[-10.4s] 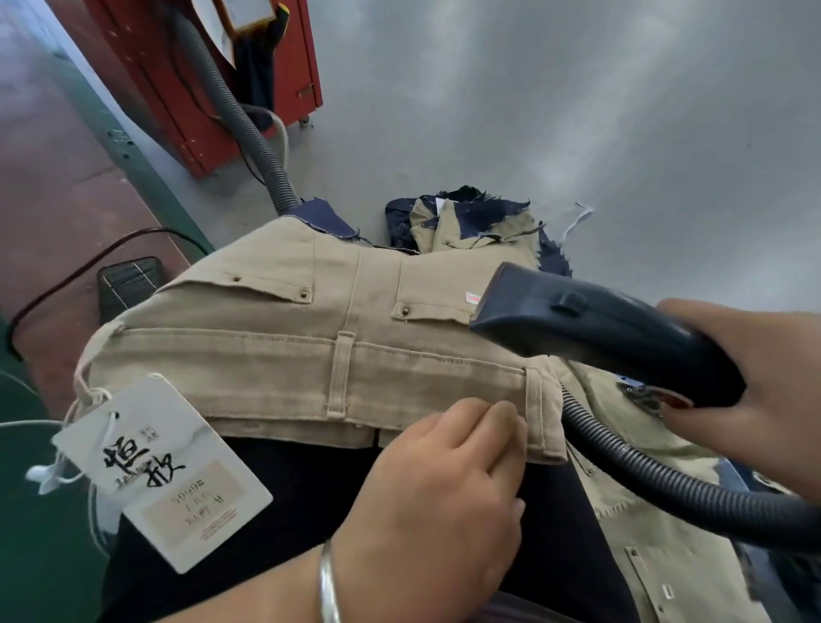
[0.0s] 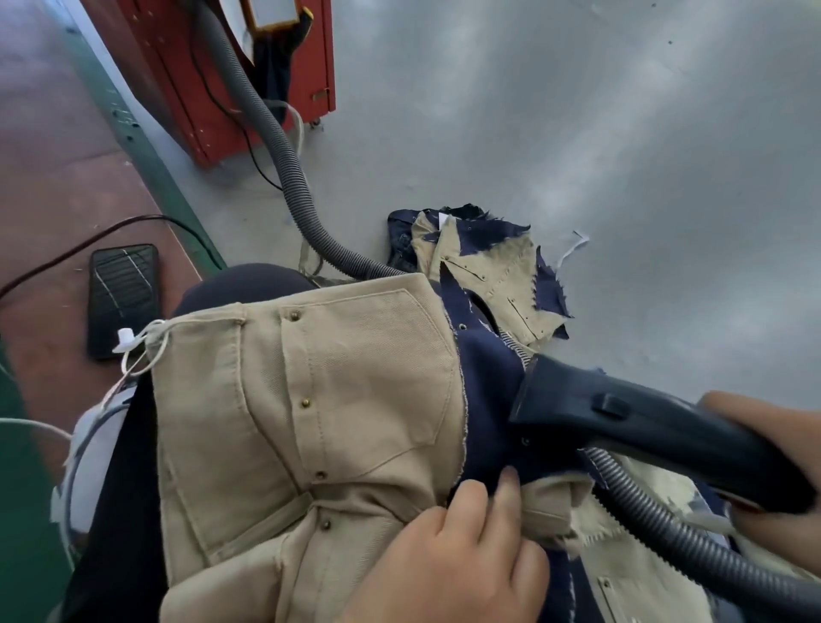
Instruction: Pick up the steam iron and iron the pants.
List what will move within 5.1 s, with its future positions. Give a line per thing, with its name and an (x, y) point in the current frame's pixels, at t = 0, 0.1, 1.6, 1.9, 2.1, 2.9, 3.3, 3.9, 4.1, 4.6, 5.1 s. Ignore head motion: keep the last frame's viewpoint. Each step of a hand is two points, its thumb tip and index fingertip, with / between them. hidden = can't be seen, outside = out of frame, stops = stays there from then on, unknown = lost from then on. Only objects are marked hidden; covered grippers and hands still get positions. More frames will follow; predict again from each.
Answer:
black handheld steam iron with hose: hidden hidden (494, 168) (535, 279) (565, 358) (622, 324) (509, 257) (584, 338) (539, 316) (543, 211) (573, 323)
beige short pants with navy trim: hidden hidden (346, 437) (373, 416) (376, 413) (375, 417) (376, 417) (361, 418) (359, 418) (349, 411) (352, 413)

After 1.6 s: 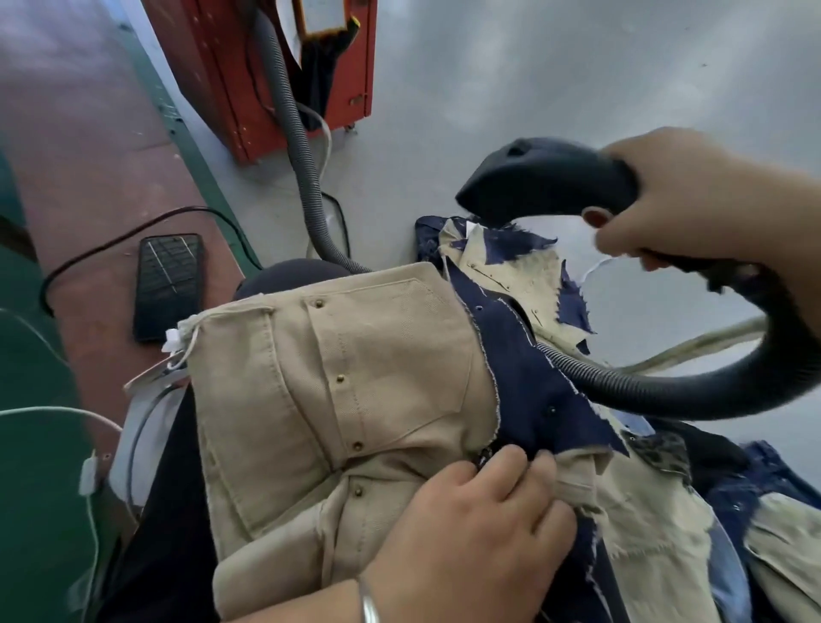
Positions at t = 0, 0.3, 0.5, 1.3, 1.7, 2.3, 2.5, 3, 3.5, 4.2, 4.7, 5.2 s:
black handheld steam iron with hose: (552, 180) (587, 289) (613, 368) (676, 338) (558, 267) (640, 349) (588, 326) (595, 224) (631, 333) (562, 157) (525, 324) (561, 151)
beige short pants with navy trim: (391, 430) (416, 412) (417, 410) (416, 413) (418, 413) (405, 413) (403, 413) (395, 405) (392, 408) (389, 402) (391, 407) (403, 408)
left hand: (541, 516)/(540, 542) (583, 518)/(582, 532) (578, 510)/(573, 522) (560, 548)/(555, 533) (570, 575)/(553, 529) (569, 555)/(540, 511) (562, 564)/(536, 517) (514, 470)/(520, 465) (539, 550)/(509, 442) (547, 548)/(518, 448) (539, 524)/(511, 441) (545, 514)/(539, 462)

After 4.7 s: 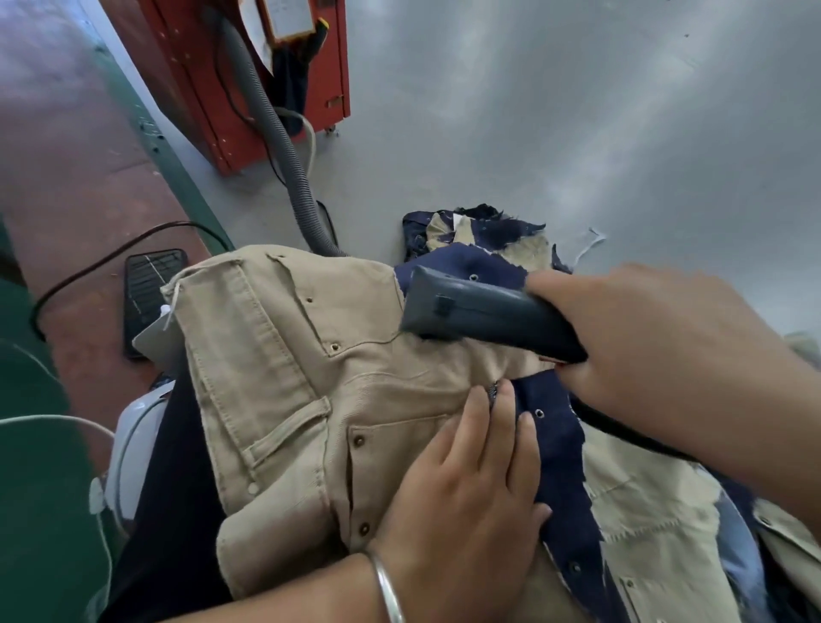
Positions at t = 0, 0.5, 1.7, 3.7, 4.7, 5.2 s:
black handheld steam iron with hose: (490, 312) (510, 136) (665, 210) (581, 397) (492, 355) (622, 326)
beige short pants with navy trim: (372, 405) (383, 404) (428, 359) (372, 331) (353, 319) (388, 312)
left hand: (523, 508)/(493, 429) (527, 499)/(521, 448) (375, 354)/(382, 358) (475, 465)/(491, 454) (443, 493)/(472, 439) (464, 466)/(485, 398)
right hand: (549, 332)/(545, 300) (539, 223)/(556, 183) (694, 304)/(675, 255) (638, 492)/(629, 445) (527, 383)/(545, 357) (690, 444)/(656, 385)

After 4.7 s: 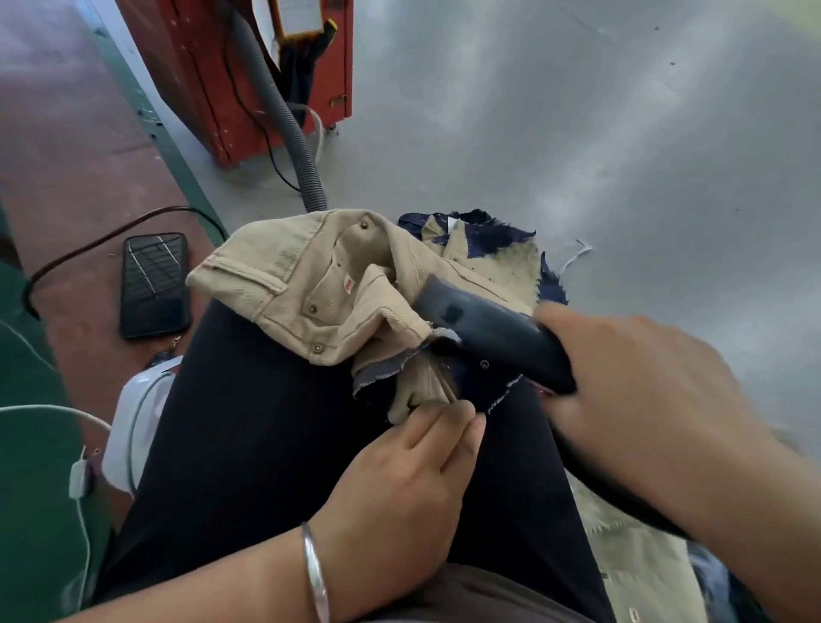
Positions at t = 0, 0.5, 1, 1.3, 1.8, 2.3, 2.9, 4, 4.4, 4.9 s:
black handheld steam iron with hose: (494, 334) (613, 310) (496, 290) (553, 191) (491, 273) (576, 294) (513, 166) (636, 274) (544, 275) (665, 308)
beige short pants with navy trim: (359, 302) (393, 296) (390, 300) (403, 302) (390, 297) (390, 296) (388, 299) (396, 296) (399, 297) (413, 285)
left hand: (439, 468)/(468, 419) (461, 441)/(481, 381) (476, 441)/(490, 375) (479, 442)/(494, 376) (476, 444)/(483, 384) (477, 456)/(489, 396) (478, 456)/(481, 396) (488, 410)/(484, 360) (458, 409)/(466, 367) (439, 355)/(469, 350)
right hand: (524, 362)/(543, 335) (669, 414)/(641, 362) (543, 327)/(540, 295) (586, 277)/(599, 245) (539, 320)/(536, 301) (648, 372)/(615, 338) (533, 242)/(547, 214) (664, 359)/(648, 302) (574, 322)/(568, 302) (665, 390)/(681, 362)

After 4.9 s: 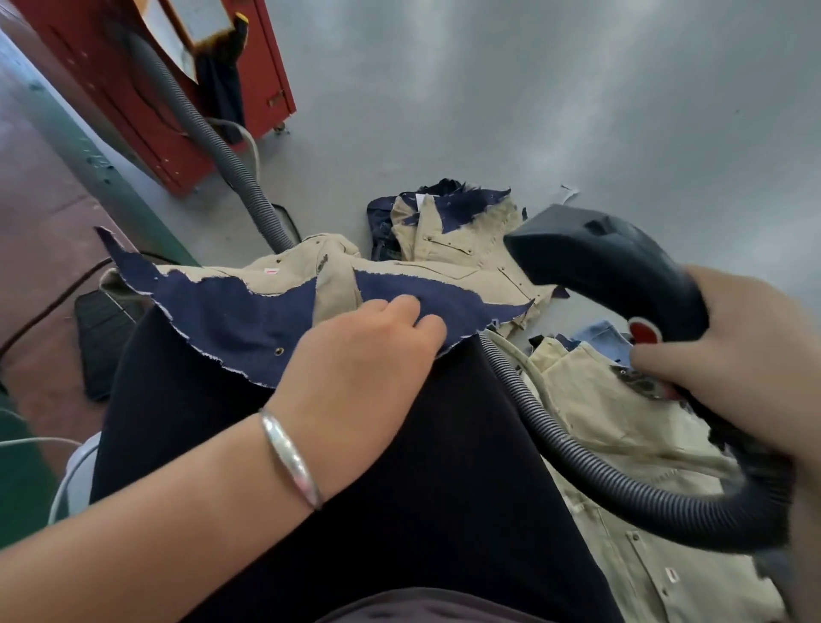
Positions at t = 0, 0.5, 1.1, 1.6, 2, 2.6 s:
black handheld steam iron with hose: (613, 266) (516, 281) (606, 296) (488, 229) (582, 333) (520, 186)
beige short pants with navy trim: (321, 302) (321, 313) (332, 325) stops
left hand: (369, 371)/(398, 361) (318, 425)/(348, 413) (339, 464)/(395, 386) (352, 480)/(420, 399) (368, 453)/(430, 395) (380, 475)/(434, 399)
right hand: (629, 361)/(640, 327) (548, 342)/(537, 312) (632, 413)/(614, 335) (526, 290)/(528, 265) (651, 440)/(600, 366) (544, 253)/(548, 233)

